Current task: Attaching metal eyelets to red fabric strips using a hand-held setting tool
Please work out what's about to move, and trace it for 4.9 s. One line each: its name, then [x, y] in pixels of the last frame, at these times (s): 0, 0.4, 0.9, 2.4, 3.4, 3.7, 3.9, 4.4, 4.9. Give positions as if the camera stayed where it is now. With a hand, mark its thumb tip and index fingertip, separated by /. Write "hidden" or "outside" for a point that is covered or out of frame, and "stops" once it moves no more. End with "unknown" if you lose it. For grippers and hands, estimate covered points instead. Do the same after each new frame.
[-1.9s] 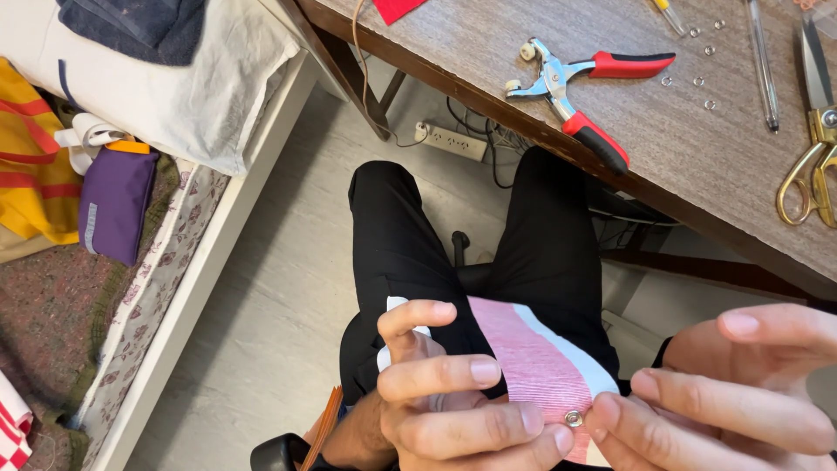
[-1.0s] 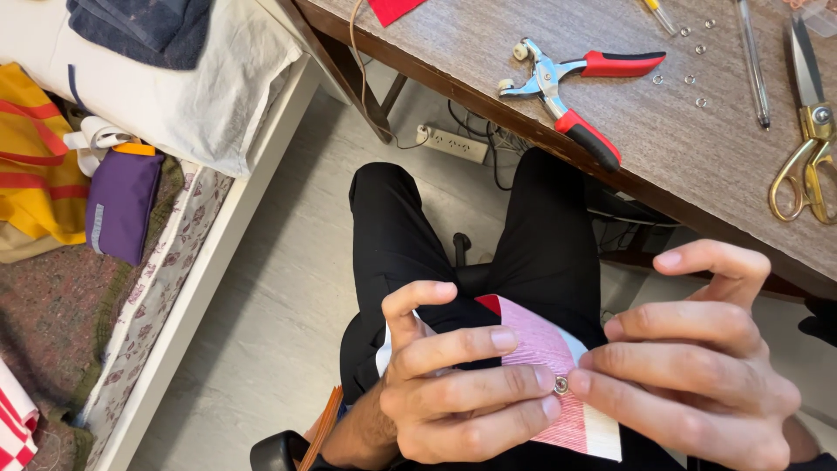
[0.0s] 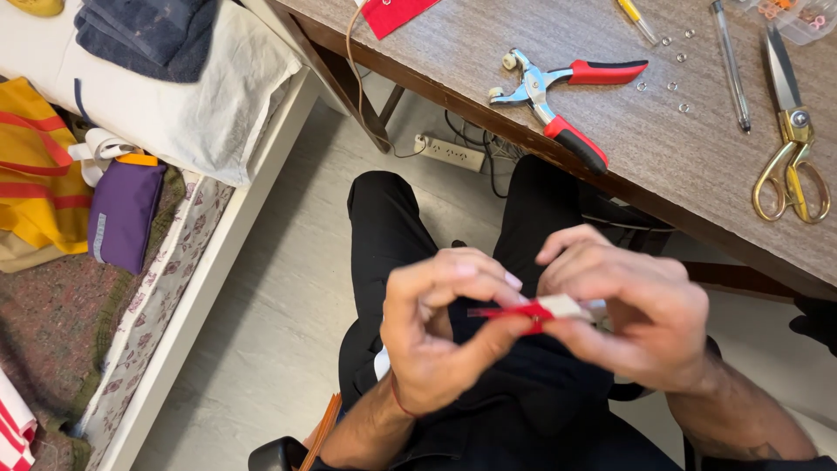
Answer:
red fabric strip with white edge: [536, 311] [533, 268] [532, 225] outside stops
red-handled setting pliers: [543, 93] [543, 93] [543, 93] [556, 70] [577, 178] [591, 208] [601, 212] [617, 250] [591, 244]
white plastic die cap: [509, 62] [509, 62] [509, 62] hidden [613, 135] [621, 169] [629, 174] [655, 225] [617, 209]
small metal eyelet ring: [641, 86] [641, 86] [641, 86] hidden [679, 147] [647, 150] [656, 157] [646, 180] [637, 198]
left hand: [526, 322]/[484, 281] [463, 265]/[442, 220] [523, 265]/[509, 248] [541, 112]/[553, 55] [602, 226]/[594, 121] [625, 259]/[606, 154] [630, 265]/[611, 160] [633, 301]/[636, 209] [607, 286]/[604, 200]
right hand: [545, 328]/[552, 309] [548, 272]/[555, 267] [547, 232]/[546, 230] [603, 181]/[617, 147] [639, 180]/[681, 159] [614, 192]/[650, 169] [614, 195]/[648, 182] [638, 256]/[652, 208] [614, 249]/[632, 190]

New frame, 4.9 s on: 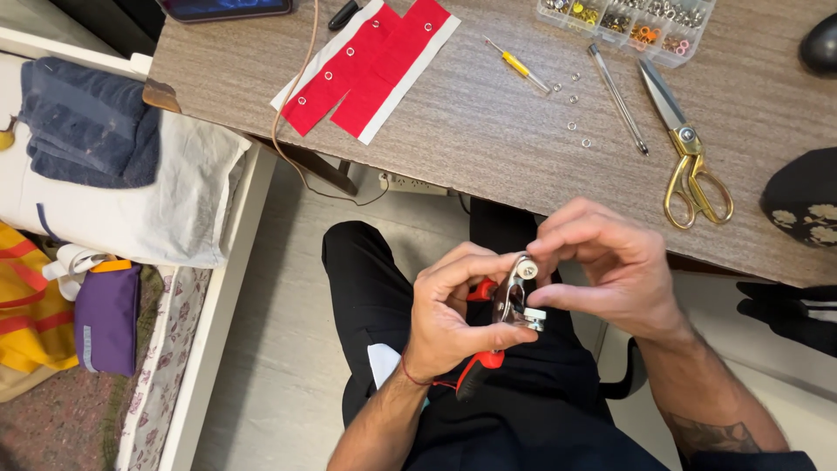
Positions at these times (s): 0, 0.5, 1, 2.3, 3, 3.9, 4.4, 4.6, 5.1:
red-handled setting pliers: [507, 307] [480, 310] [468, 312] [464, 293] [425, 308] [458, 332] [463, 333] [461, 324] [441, 321]
white plastic die cap: [526, 268] [495, 274] [482, 275] [468, 265] [498, 319] [518, 365] [519, 359] [515, 346] [476, 343]
small metal eyelet ring: [527, 271] [492, 275] [476, 277] [464, 265] hidden hidden hidden hidden hidden
small metal eyelet ring: [573, 98] [573, 98] hidden [523, 258] hidden [521, 336] [512, 334] [508, 333] [499, 332]
left hand: [534, 337]/[518, 258] [508, 347]/[485, 267] [500, 345]/[472, 268] [494, 314]/[455, 253] [470, 322]/[487, 319] [504, 341]/[504, 367] [502, 362]/[507, 361] [504, 358]/[504, 349] [456, 337]/[457, 340]
right hand: [536, 300]/[537, 246] [588, 163]/[598, 129] [524, 172]/[555, 119] [534, 264]/[517, 254] [525, 335]/[520, 324] [534, 352]/[517, 329] [515, 330]/[524, 333] [512, 321]/[523, 323] [512, 340]/[504, 315]

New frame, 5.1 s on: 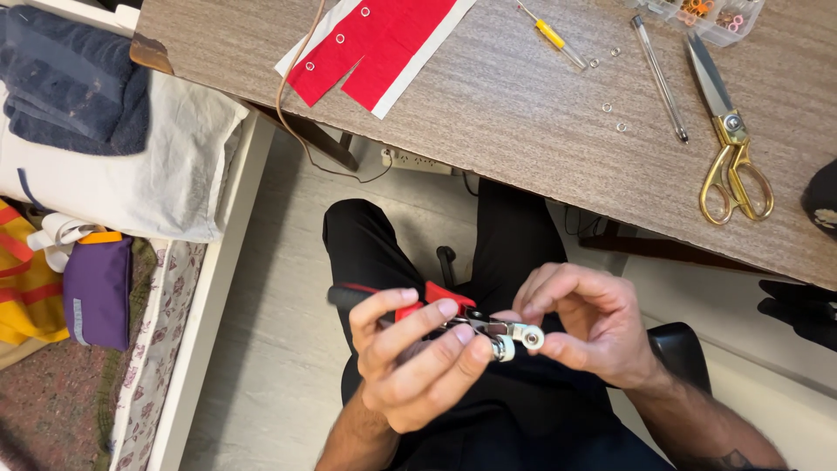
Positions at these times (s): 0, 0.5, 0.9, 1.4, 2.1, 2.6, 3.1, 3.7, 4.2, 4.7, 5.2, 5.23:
red fabric strip with white edge: [408, 48] [408, 48] [408, 48] [408, 48] [474, 59] [491, 104] [527, 127] [490, 209] [488, 222] stops
red-handled setting pliers: [468, 324] [494, 329] [519, 350] [534, 343] [574, 333] [585, 339] [531, 306] [526, 264] [538, 277] stops
white plastic die cap: [504, 348] [495, 293] [538, 323] [566, 320] [617, 318] [626, 321] [556, 298] [538, 271] [547, 273] [548, 279] [552, 276] [554, 276]
left hand: [482, 341]/[485, 345] [499, 369]/[487, 278] [501, 367]/[538, 306] [508, 358]/[562, 298] [532, 184]/[509, 121] [473, 67]/[459, 2] [475, 126]/[461, 105] [504, 221]/[497, 194] [515, 243]/[500, 198] [508, 248]/[499, 207] [491, 244]/[483, 206] [486, 243]/[479, 205]
right hand: [541, 345]/[531, 316] [559, 295]/[520, 254] [584, 377]/[489, 340] [568, 394]/[467, 370] [610, 390]/[500, 348] [622, 396]/[511, 355] [522, 348]/[482, 292] [492, 293]/[498, 234] [498, 296]/[505, 239] [500, 303]/[508, 238] stops

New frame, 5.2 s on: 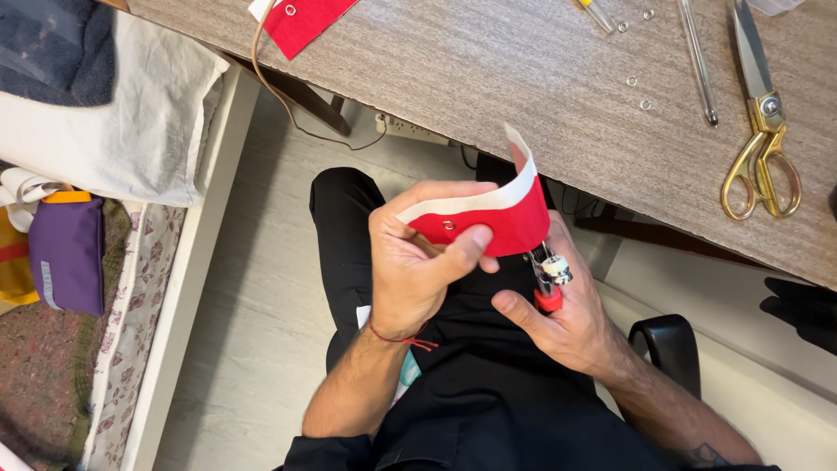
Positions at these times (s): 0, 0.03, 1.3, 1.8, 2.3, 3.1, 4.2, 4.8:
red fabric strip with white edge: [497, 216] [497, 216] [450, 222] [478, 230] [493, 229] [412, 196] [458, 259] [505, 299]
red-handled setting pliers: [543, 270] [543, 269] [549, 279] [528, 280] [537, 277] [556, 279] [539, 293] [568, 315]
white plastic die cap: [555, 267] [556, 267] [585, 293] [543, 272] [543, 255] [580, 283] [550, 291] [575, 304]
left hand: [491, 230]/[485, 186] [486, 229]/[480, 185] [440, 226]/[438, 196] [489, 228]/[485, 195] [497, 236]/[494, 203] [411, 215]/[368, 120] [461, 276]/[525, 217] [509, 325]/[581, 255]
right hand: [497, 291]/[511, 216] [498, 291]/[511, 218] [506, 320]/[508, 245] [487, 304]/[490, 224] [484, 285]/[497, 233] [508, 319]/[503, 249] [497, 328]/[500, 262] [508, 308]/[539, 297]

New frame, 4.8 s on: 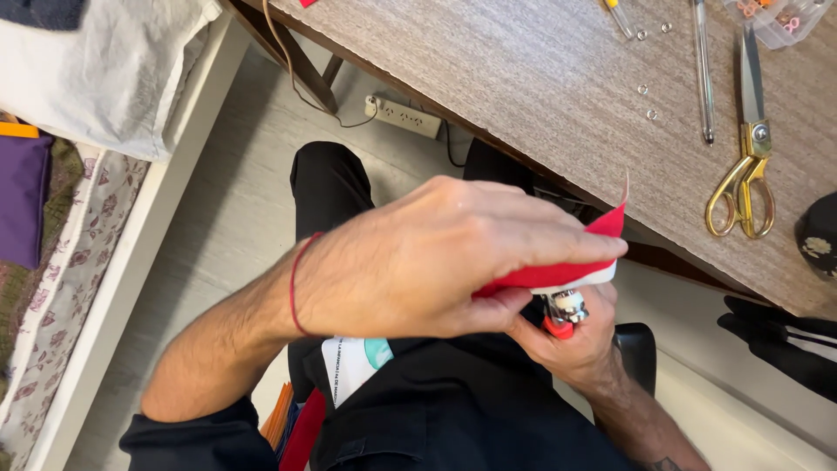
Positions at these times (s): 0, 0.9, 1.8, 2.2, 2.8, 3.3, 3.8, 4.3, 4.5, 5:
red fabric strip with white edge: [562, 272] [662, 283] [628, 214] [494, 194] [498, 119] [506, 98] [500, 93] [581, 120] [594, 141] [654, 173]
red-handled setting pliers: [560, 311] hidden [570, 306] [537, 240] [570, 136] [577, 98] [577, 91] [692, 164] [661, 190] [679, 230]
white plastic die cap: [568, 301] hidden hidden [508, 212] [520, 111] [530, 77] [529, 69] [612, 125] [586, 155] [598, 164]
left hand: [525, 310]/[616, 242] [597, 335]/[654, 318] [553, 294]/[662, 229] [413, 209]/[420, 144] [631, 127]/[629, 104] [634, 84]/[635, 94] [639, 72]/[640, 70] [454, 212]/[495, 85] [639, 195]/[609, 138] [654, 195]/[645, 189]
right hand: [500, 299]/[533, 292] [469, 241]/[492, 237] [403, 235]/[439, 249] [508, 240]/[529, 245] [561, 155]/[586, 159] [582, 149]/[613, 149] [592, 122]/[612, 130] [646, 178]/[693, 151] [629, 197]/[665, 161] [622, 211]/[653, 149]

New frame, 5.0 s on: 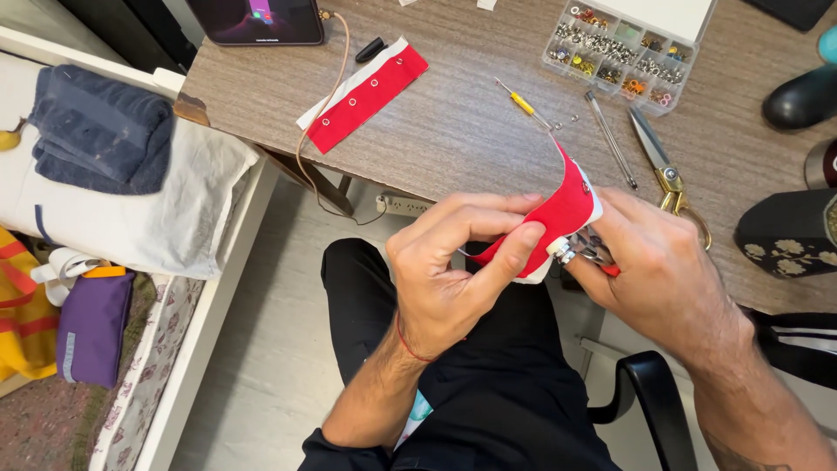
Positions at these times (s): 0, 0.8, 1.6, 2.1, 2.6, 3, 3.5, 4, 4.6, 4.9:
red fabric strip with white edge: [556, 216] [530, 223] [477, 241] [454, 200] [469, 194] [475, 199] [477, 204] [487, 221] [478, 220] [453, 221]
red-handled setting pliers: [586, 249] [576, 250] [469, 173] [457, 150] stops
white plastic die cap: [535, 216] [537, 227] [484, 236] [466, 203] [495, 215] [503, 220] [503, 217] [516, 220] [540, 205] [528, 167]
left hand: [534, 228]/[530, 225] [512, 216]/[504, 221] [453, 226]/[441, 230] [447, 212]/[431, 214] [483, 232]/[465, 226] [488, 236]/[474, 232] [487, 234]/[473, 230] [488, 235]/[469, 217] [483, 240]/[457, 215] [460, 233]/[439, 214]
right hand: [563, 246]/[566, 200] [576, 259]/[555, 208] [469, 192]/[477, 160] [485, 167]/[493, 157] [486, 226]/[507, 205] [496, 231]/[511, 207] [502, 227]/[509, 207] [509, 232]/[522, 206] [530, 210]/[545, 196] [529, 171]/[533, 174]

